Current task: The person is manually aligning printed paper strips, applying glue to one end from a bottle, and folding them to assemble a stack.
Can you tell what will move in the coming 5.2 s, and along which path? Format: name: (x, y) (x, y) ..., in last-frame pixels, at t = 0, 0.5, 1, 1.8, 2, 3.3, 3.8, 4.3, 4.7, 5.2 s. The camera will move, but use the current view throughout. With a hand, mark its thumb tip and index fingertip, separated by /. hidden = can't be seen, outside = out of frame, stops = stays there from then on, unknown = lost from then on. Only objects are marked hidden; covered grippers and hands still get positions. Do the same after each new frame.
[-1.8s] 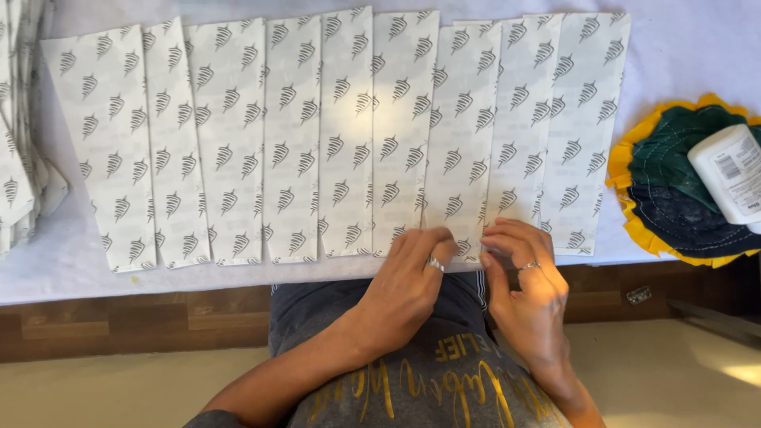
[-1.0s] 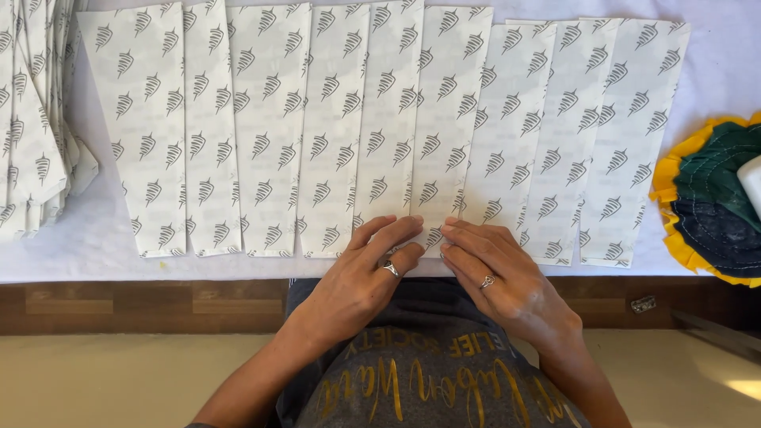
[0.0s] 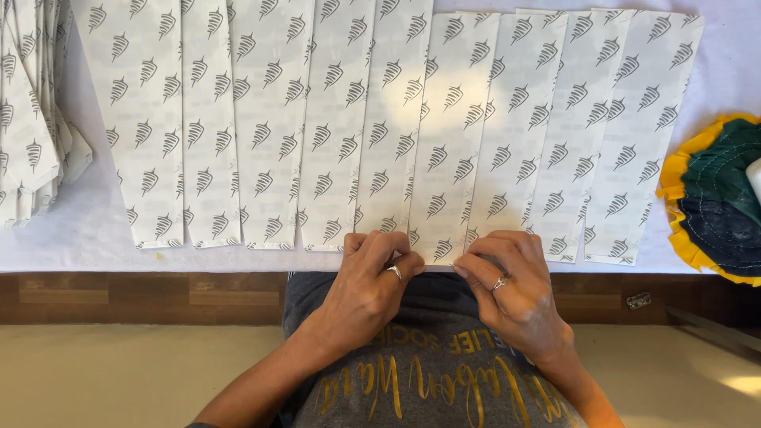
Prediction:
leaf-printed white paper strip: (392, 117) (392, 117) (392, 117) (392, 117) (392, 117) (388, 115) (395, 138) (391, 137) stops
left hand: (418, 259)/(416, 261) (421, 258)/(411, 258) (408, 253)/(419, 254) (412, 253)/(414, 245) (403, 254)/(418, 252) (365, 237)/(366, 239) (369, 260)/(367, 258) (368, 254)/(356, 261) (365, 254)/(358, 244) (376, 251)/(360, 240)
right hand: (457, 261)/(460, 263) (455, 252)/(466, 258) (456, 253)/(453, 247) (449, 249)/(452, 248) (444, 253)/(451, 247) (402, 239)/(402, 243) (403, 259)/(405, 260) (397, 251)/(411, 260) (390, 250)/(395, 247) (402, 252)/(394, 249)

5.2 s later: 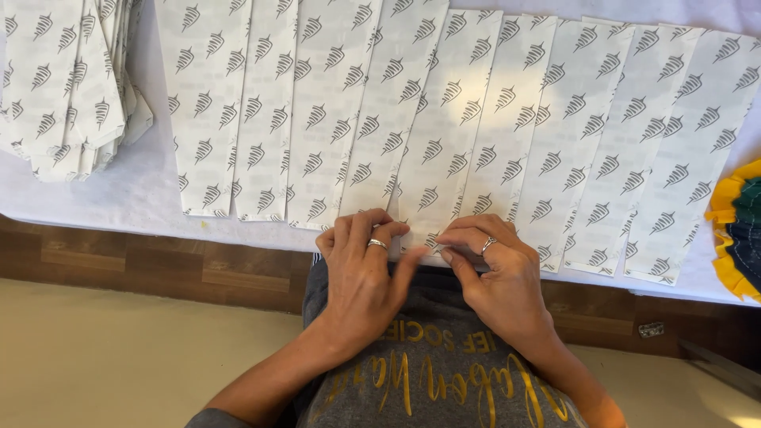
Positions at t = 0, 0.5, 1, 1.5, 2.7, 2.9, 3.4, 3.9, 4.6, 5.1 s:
left hand: (418, 243)/(404, 230) (406, 236)/(403, 233) (342, 243)/(344, 231) (334, 231)/(342, 223) (341, 242)/(344, 242) (344, 246)/(346, 245) (347, 238)/(338, 243) (347, 240)/(334, 223) (350, 235)/(335, 234) (339, 233)/(323, 234)
right hand: (444, 247)/(439, 242) (429, 241)/(438, 239) (393, 243)/(394, 234) (368, 237)/(366, 234) (377, 243)/(380, 245) (381, 247)/(385, 254) (378, 239)/(387, 247) (364, 238)/(370, 232) (386, 238)/(376, 242) (402, 262)/(383, 264)

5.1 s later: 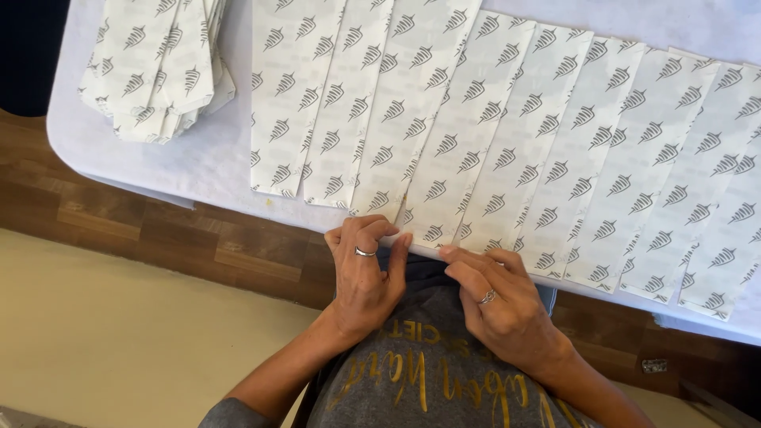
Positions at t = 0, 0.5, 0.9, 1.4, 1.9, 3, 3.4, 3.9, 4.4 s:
leaf-printed white paper strip: (404, 107) (399, 112) (398, 111) (400, 122) stops
left hand: (404, 233)/(392, 232) (354, 224)/(358, 216) (355, 223)/(364, 215) (342, 231)/(353, 231) (344, 231)/(354, 235) (354, 227)/(350, 227) (357, 223)/(335, 221) (349, 221)/(334, 224) (356, 228)/(318, 215)
right hand: (465, 269)/(449, 269) (395, 240)/(396, 238) (382, 229)/(386, 229) (374, 247)/(383, 242) (385, 240)/(393, 245) (384, 231)/(395, 243) (386, 225)/(387, 223) (396, 267)/(388, 275) (415, 270)/(395, 277)

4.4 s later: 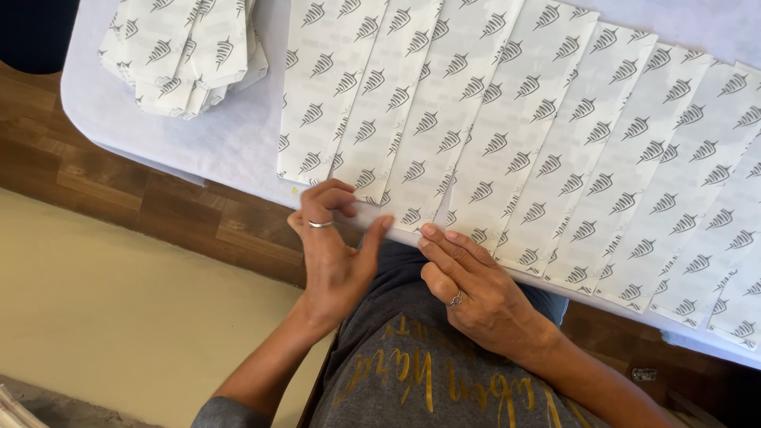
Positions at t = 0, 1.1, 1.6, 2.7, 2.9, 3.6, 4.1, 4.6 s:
leaf-printed white paper strip: (385, 86) (389, 71) (385, 69) (379, 79) (377, 78) (375, 84) (365, 88) (362, 87)
leaf-printed white paper strip: (445, 114) (442, 97) stops
left hand: (388, 218)/(354, 202) (341, 199)/(339, 189) (338, 194)/(335, 189) (327, 199)/(315, 203) (329, 200)/(314, 203) (317, 188)/(298, 184) (323, 190)/(291, 184) (325, 188)/(292, 183)
right hand: (451, 267)/(428, 272) (386, 221)/(388, 212) (364, 200)/(371, 194) (354, 198)/(366, 208) (356, 198)/(366, 208) (363, 222)/(366, 214) (370, 222)/(369, 215) (371, 221)/(379, 218)

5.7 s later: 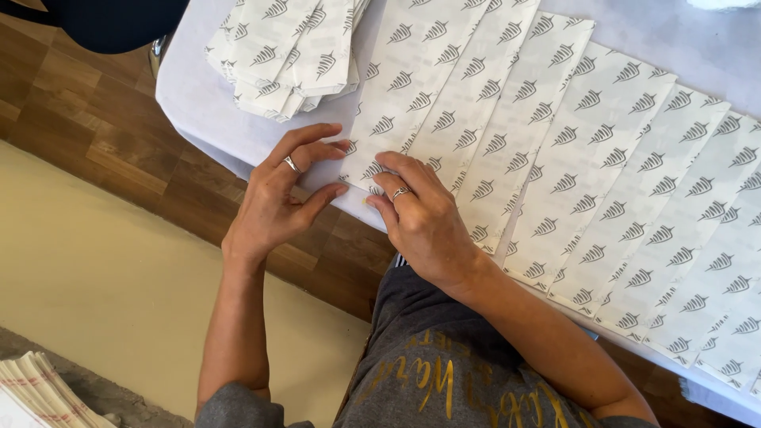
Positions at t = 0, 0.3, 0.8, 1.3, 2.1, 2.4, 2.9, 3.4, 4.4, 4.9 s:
left hand: (347, 183)/(342, 158) (345, 179)/(343, 169) (345, 173)/(345, 171) (350, 169)/(340, 172) (343, 168)/(338, 161) (367, 172)/(329, 155) (340, 163)/(323, 159) (355, 168)/(329, 160) (356, 163)/(322, 157) (375, 171)/(330, 156)
right hand: (366, 191)/(377, 179) (372, 188)/(376, 179) (377, 187)/(380, 189) (380, 175)/(387, 191) (394, 202)/(387, 191) (396, 200)/(388, 189) (383, 212)/(388, 195) (378, 209)/(375, 182) (383, 217)/(382, 193) (389, 221)/(393, 199)

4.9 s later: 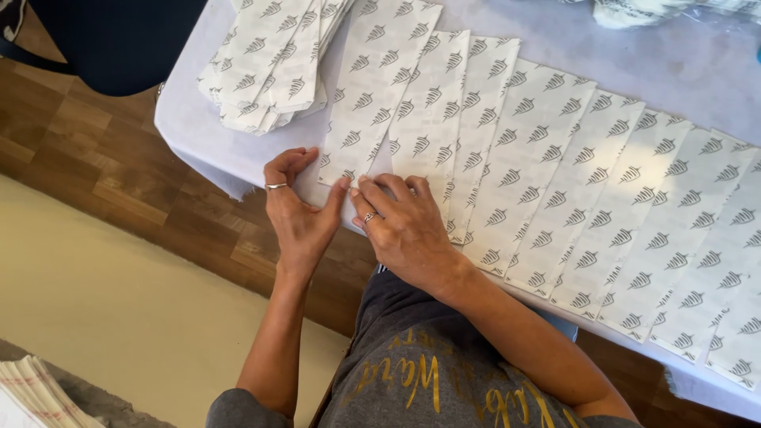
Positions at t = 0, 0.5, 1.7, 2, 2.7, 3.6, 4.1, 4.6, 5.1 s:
leaf-printed white paper strip: (373, 95) (377, 92) (377, 92) (377, 92) (377, 92) (377, 92) (377, 92) (370, 91) (423, 123)
leaf-printed white paper strip: (426, 128) (426, 128) (426, 128) (426, 128) (426, 128) (426, 128) (426, 128) (426, 128) (434, 150)
leaf-printed white paper strip: hidden outside outside outside outside outside outside outside (748, 258)
left hand: (339, 174)/(298, 162) (387, 177)/(385, 173) outside outside outside outside outside (366, 81)/(341, 54) (439, 128)/(398, 94)
right hand: (350, 215)/(355, 197) (471, 249)/(478, 217) outside outside outside outside outside outside (728, 263)/outside

